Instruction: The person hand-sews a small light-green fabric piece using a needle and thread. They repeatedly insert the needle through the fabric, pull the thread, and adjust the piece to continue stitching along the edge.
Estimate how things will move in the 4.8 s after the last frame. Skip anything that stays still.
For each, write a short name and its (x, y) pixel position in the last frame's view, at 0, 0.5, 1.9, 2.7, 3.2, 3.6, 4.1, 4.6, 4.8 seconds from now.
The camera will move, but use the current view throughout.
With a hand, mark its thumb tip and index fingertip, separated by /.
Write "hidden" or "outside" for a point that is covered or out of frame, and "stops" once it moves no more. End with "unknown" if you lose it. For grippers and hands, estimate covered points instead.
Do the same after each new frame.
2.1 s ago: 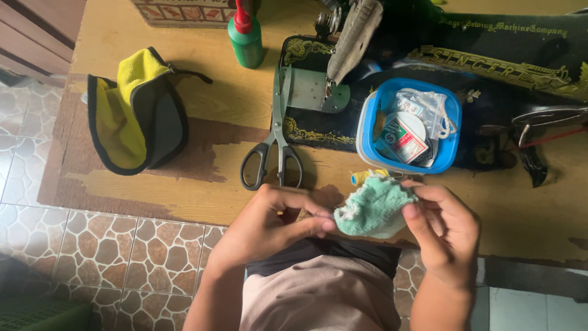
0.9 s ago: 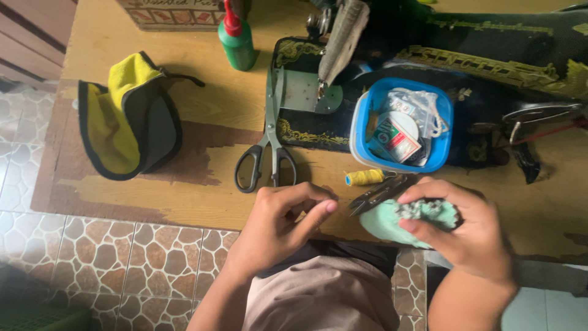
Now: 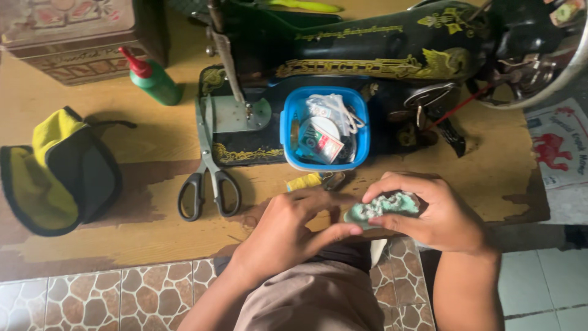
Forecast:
small light-green fabric piece: (382, 210) (381, 210) (368, 210) (378, 206) (362, 220) (348, 210) (354, 212) (350, 214) (350, 218)
left hand: (355, 233)/(348, 207) (355, 204)/(335, 226) (288, 190)/(275, 224) (283, 193)/(264, 226) (296, 212)/(279, 183) (333, 254)/(324, 217) (326, 254)/(334, 245) (327, 246)/(342, 235) (333, 248)/(344, 240)
right hand: (375, 225)/(370, 199) (370, 211)/(369, 194) (362, 210)/(365, 199) (366, 207)/(370, 192) (360, 233)/(370, 183) (352, 235)/(360, 194) (359, 221)/(367, 221) (361, 225)/(365, 220) (366, 225)/(371, 225)

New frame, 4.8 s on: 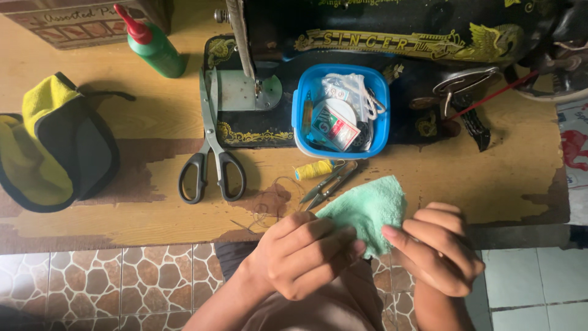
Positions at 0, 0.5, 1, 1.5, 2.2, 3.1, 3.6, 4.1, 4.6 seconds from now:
small light-green fabric piece: (366, 213) (369, 233) (362, 251) (365, 243) (358, 269) (361, 269) (365, 273) (348, 263) (350, 240)
left hand: (346, 245)/(359, 237) (337, 255)/(347, 244) (327, 243)/(343, 232) (363, 249)/(353, 236) (356, 260)/(360, 250) (358, 269)/(364, 259) (353, 272)/(360, 262) (351, 268)/(352, 246) (342, 264)/(338, 263)
right hand: (381, 220)/(388, 222) (385, 239)/(400, 227) (402, 263)/(407, 239) (379, 253)/(394, 226) (398, 239)/(398, 239) (387, 268)/(384, 255) (395, 268)/(384, 264) (378, 262)/(379, 249) (364, 292)/(375, 292)

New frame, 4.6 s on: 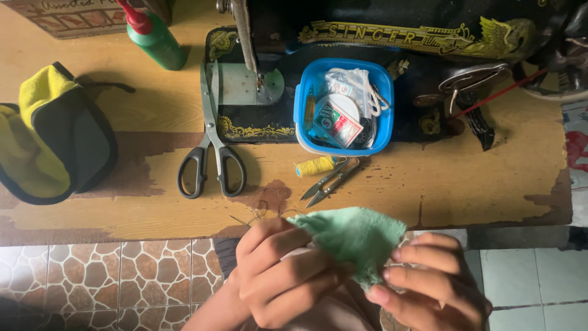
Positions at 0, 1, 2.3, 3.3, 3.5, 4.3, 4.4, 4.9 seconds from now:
small light-green fabric piece: (354, 239) (359, 230) (302, 262) (316, 266) (306, 236) (311, 256) (310, 253) (309, 227)
left hand: (346, 264)/(342, 263) (350, 291)/(342, 261) (287, 256)/(283, 238) (292, 261)/(294, 247) (299, 258)/(304, 248) (289, 282)/(284, 260) (307, 284)/(291, 255) (310, 265)/(300, 244)
right hand: (366, 293)/(378, 292) (337, 259)/(358, 235) (313, 264)/(321, 240) (342, 252)/(332, 241) (328, 252)/(335, 231) (333, 254)/(335, 245) (330, 257)/(333, 244) (322, 260)/(332, 232)

